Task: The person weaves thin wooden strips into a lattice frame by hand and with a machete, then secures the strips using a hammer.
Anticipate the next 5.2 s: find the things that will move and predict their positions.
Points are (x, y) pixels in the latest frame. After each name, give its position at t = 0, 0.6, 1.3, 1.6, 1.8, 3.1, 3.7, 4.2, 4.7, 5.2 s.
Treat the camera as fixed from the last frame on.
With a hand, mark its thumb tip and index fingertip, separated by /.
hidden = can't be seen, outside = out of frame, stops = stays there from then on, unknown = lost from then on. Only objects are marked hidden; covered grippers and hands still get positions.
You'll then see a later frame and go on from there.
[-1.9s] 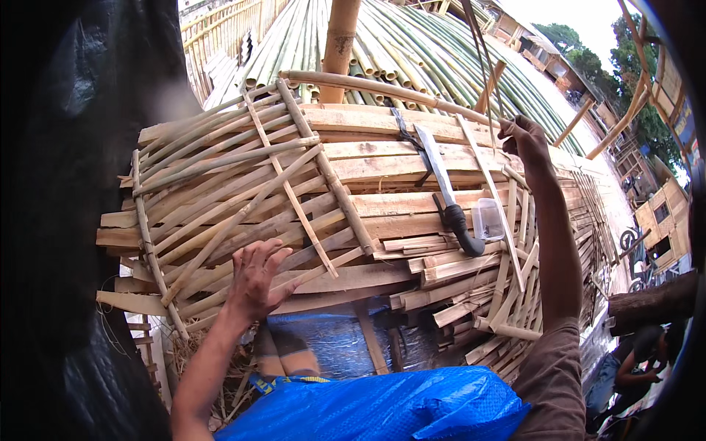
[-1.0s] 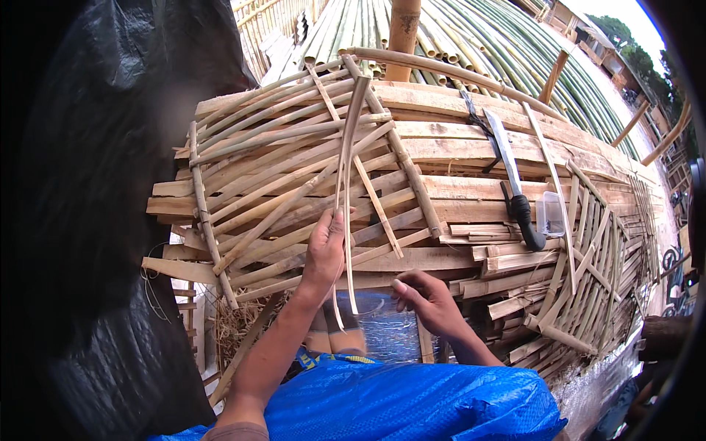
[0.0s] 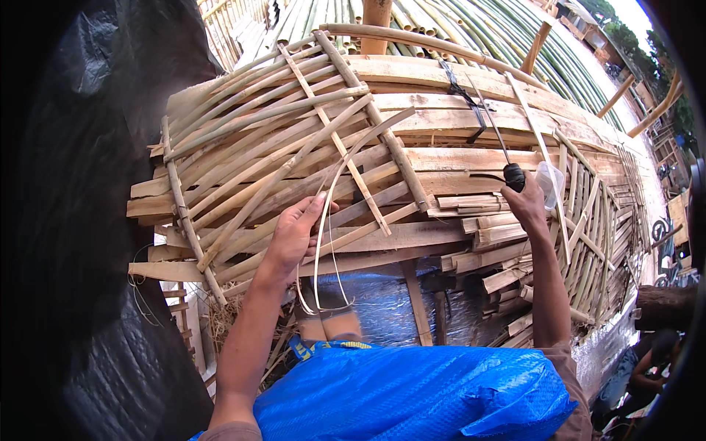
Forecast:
machete with black handle: (502, 143) (435, 223) (443, 215) (418, 215) (428, 198) (478, 118) (482, 124) stops
thin bamboo strip: (334, 185) (333, 183) (342, 186) (358, 198) (362, 200) (340, 184) (364, 206) (356, 212) (359, 205) (318, 219)
thin bamboo strip: hidden hidden hidden hidden hidden (360, 148) (382, 193) (370, 190) (368, 198) (438, 168)
left hand: (320, 198)/(336, 209) (323, 195)/(338, 208) (331, 204)/(333, 218) (349, 220)/(347, 229) (347, 222)/(341, 232) (329, 203)/(343, 213) (361, 229)/(367, 235) (357, 232)/(363, 236) (360, 234)/(367, 236) (317, 211)/(335, 205)
right hand: (506, 189)/(514, 180) (508, 259)/(512, 230) (509, 258)/(513, 228) (485, 259)/(489, 227) (496, 240)/(499, 211) (483, 166)/(505, 142) (438, 186)/(453, 170) (405, 256)/(414, 227) (383, 265)/(382, 247) (422, 226)/(419, 216)

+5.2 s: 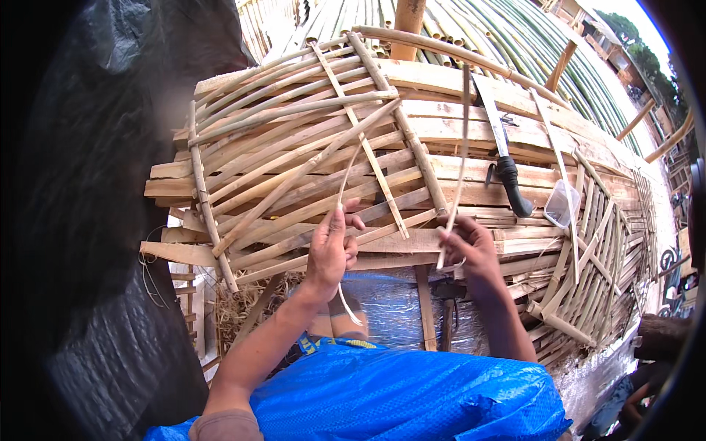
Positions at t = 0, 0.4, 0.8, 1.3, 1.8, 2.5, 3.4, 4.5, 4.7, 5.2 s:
thin bamboo strip: (340, 215) (339, 198) (369, 196) (374, 203) (428, 178) (449, 139) (407, 152) (422, 150) (405, 188) (414, 200)
thin bamboo strip: (461, 176) (497, 169) (516, 239) stops
bamboo lattice frame: (309, 158) (309, 158) (309, 158) (309, 158) (309, 158) (309, 158) (309, 158) (312, 147) (307, 171) (318, 172)
left hand: (340, 207)/(358, 204) (341, 197)/(356, 199) (369, 206)/(385, 206) (378, 219)/(388, 219) (373, 251)/(369, 215) (359, 246)/(368, 210) (353, 247)/(365, 211) (347, 251)/(362, 220) (336, 286)/(356, 258) (357, 258)/(354, 234)
right hand: (441, 232)/(438, 222) (514, 168)/(522, 151) (375, 244)/(377, 217) (372, 271)/(364, 261) (458, 224)/(455, 215) (500, 153)/(505, 163) (449, 169)/(447, 168) (417, 164)/(430, 171) (417, 215)/(428, 218) (435, 218)/(436, 220)

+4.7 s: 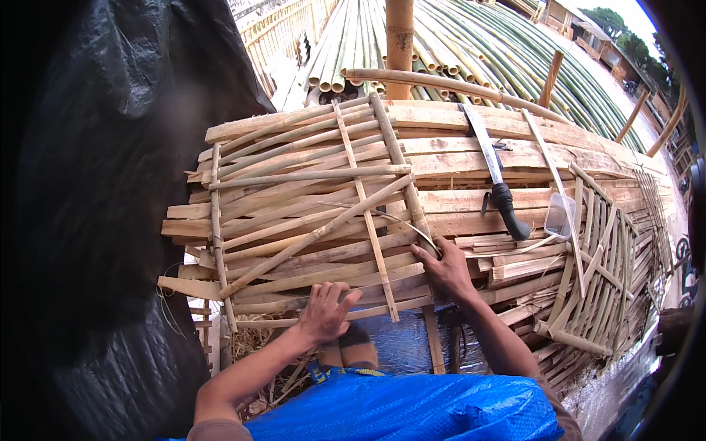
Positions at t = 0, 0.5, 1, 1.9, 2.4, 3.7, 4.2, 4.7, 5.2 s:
machete with black handle: (494, 171) (494, 171) (494, 171) (494, 171) (494, 171) (350, 227) (349, 269) (447, 182) (337, 255)
thin bamboo strip: (403, 224) (413, 234) (387, 229) (489, 237) (418, 250) (384, 215) (411, 225) (385, 237) (385, 236)
left hand: (344, 318)/(361, 292) (360, 292)/(356, 270) (325, 196)/(312, 183) (318, 204)/(311, 192) (417, 280)/(419, 284) (366, 255)/(374, 261) (370, 278)/(376, 287) (367, 271)/(380, 266) (367, 275)/(380, 260)
right hand: (415, 249)/(428, 250) (433, 250)/(435, 251) (413, 249)/(414, 246) (518, 259)/(519, 262) (407, 299)/(401, 303) (431, 294)/(436, 255) (442, 291)/(438, 260) (494, 248)/(500, 224) (417, 307)/(422, 269)

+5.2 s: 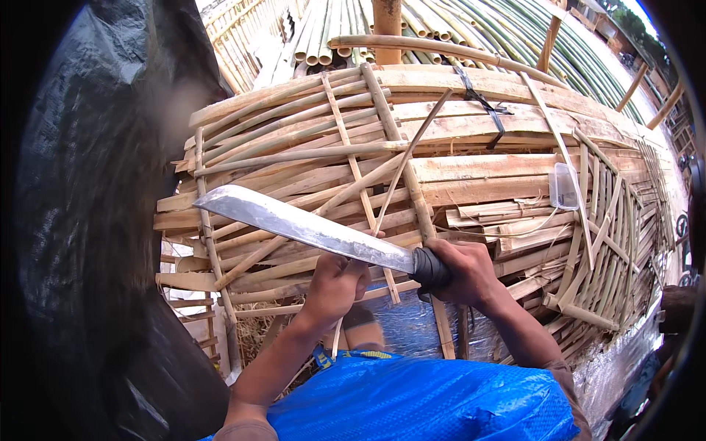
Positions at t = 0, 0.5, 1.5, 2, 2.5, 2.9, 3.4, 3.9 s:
machete with black handle: (331, 236) (333, 249) (389, 197) (337, 260) (349, 282) (355, 289) (366, 297) (375, 291)
thin bamboo strip: (384, 209) (395, 212) (411, 243) (420, 226) (435, 233) (442, 236) (453, 239) (444, 240)
left hand: (366, 253)/(380, 237) (373, 264)/(384, 243) (388, 283)/(401, 256) (391, 282)/(400, 254) (390, 291)/(399, 263) (390, 294)/(405, 270) (392, 301)/(408, 277) (382, 300)/(399, 285)
right hand: (422, 285)/(425, 245) (430, 272)/(429, 242) (470, 255)/(477, 221) (434, 295)/(436, 255) (453, 283)/(447, 258) (461, 280)/(454, 261) (469, 278)/(464, 268) (483, 275)/(481, 266)

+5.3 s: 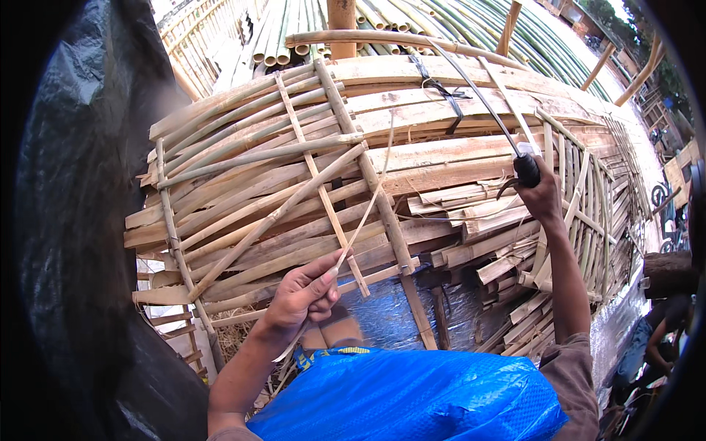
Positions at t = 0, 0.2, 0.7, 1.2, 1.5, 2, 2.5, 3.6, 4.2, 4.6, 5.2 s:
machete with black handle: (493, 116) (482, 123) (443, 113) (409, 128) (296, 247) (304, 273) (329, 250) (342, 206) (364, 163) (376, 142) (392, 122)
thin bamboo strip: (359, 229) (353, 233) (391, 246) (389, 247) (367, 219) (381, 230) (376, 239) (348, 243) (362, 246) (372, 240) (364, 271)
left hand: (331, 274)/(346, 251) (338, 266)/(346, 248) (360, 288)/(369, 274) (378, 264)/(391, 270) (352, 262)/(359, 268) (348, 284)/(359, 300) (345, 275)/(350, 297) (344, 257)/(352, 269) (351, 271)/(356, 277) (366, 262)/(371, 272) (375, 252)/(375, 250)
right hand: (520, 182)/(524, 162) (500, 199)/(506, 180) (422, 189)/(427, 176) (394, 218)/(405, 200) (409, 277)/(410, 240) (424, 266)/(415, 237) (440, 241)/(432, 212) (436, 263)/(438, 227) (433, 232)/(438, 197) (362, 235)/(376, 216) (368, 213)/(383, 196)

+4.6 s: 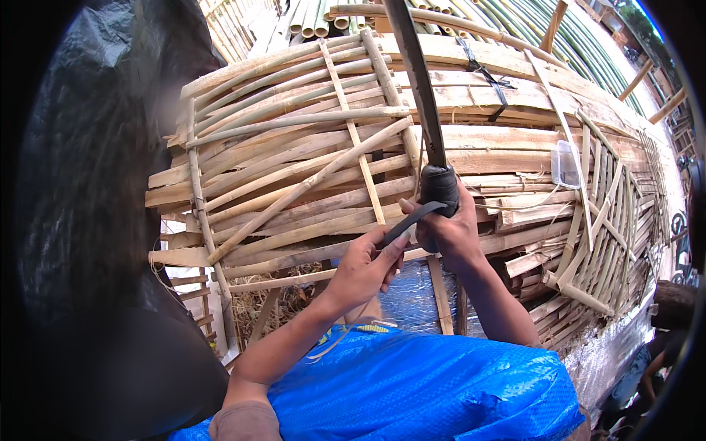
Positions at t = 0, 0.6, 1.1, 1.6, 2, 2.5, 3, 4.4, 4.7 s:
machete with black handle: (428, 116) (447, 98) (376, 119) (400, 110) (384, 90) (354, 129) (316, 192) (355, 128) (378, 126)
thin bamboo strip: (413, 215) (401, 247) (306, 161) (353, 205) (395, 197) (414, 144) (437, 148) (448, 155) (456, 143)
left hand: (404, 237)/(407, 249) (415, 228)/(413, 226) (342, 187)/(349, 176) (284, 199)/(281, 187) (358, 232)/(365, 222) (353, 212)/(348, 211) (360, 226)/(356, 223) (358, 227)/(356, 224) (352, 228)/(350, 223)
right hand: (405, 209)/(420, 191) (414, 187)/(430, 171) (387, 235)/(402, 213) (472, 193)/(480, 162) (485, 166)/(491, 132) (453, 210)/(461, 177) (422, 237)/(422, 204) (452, 214)/(463, 176) (471, 200)/(478, 168)

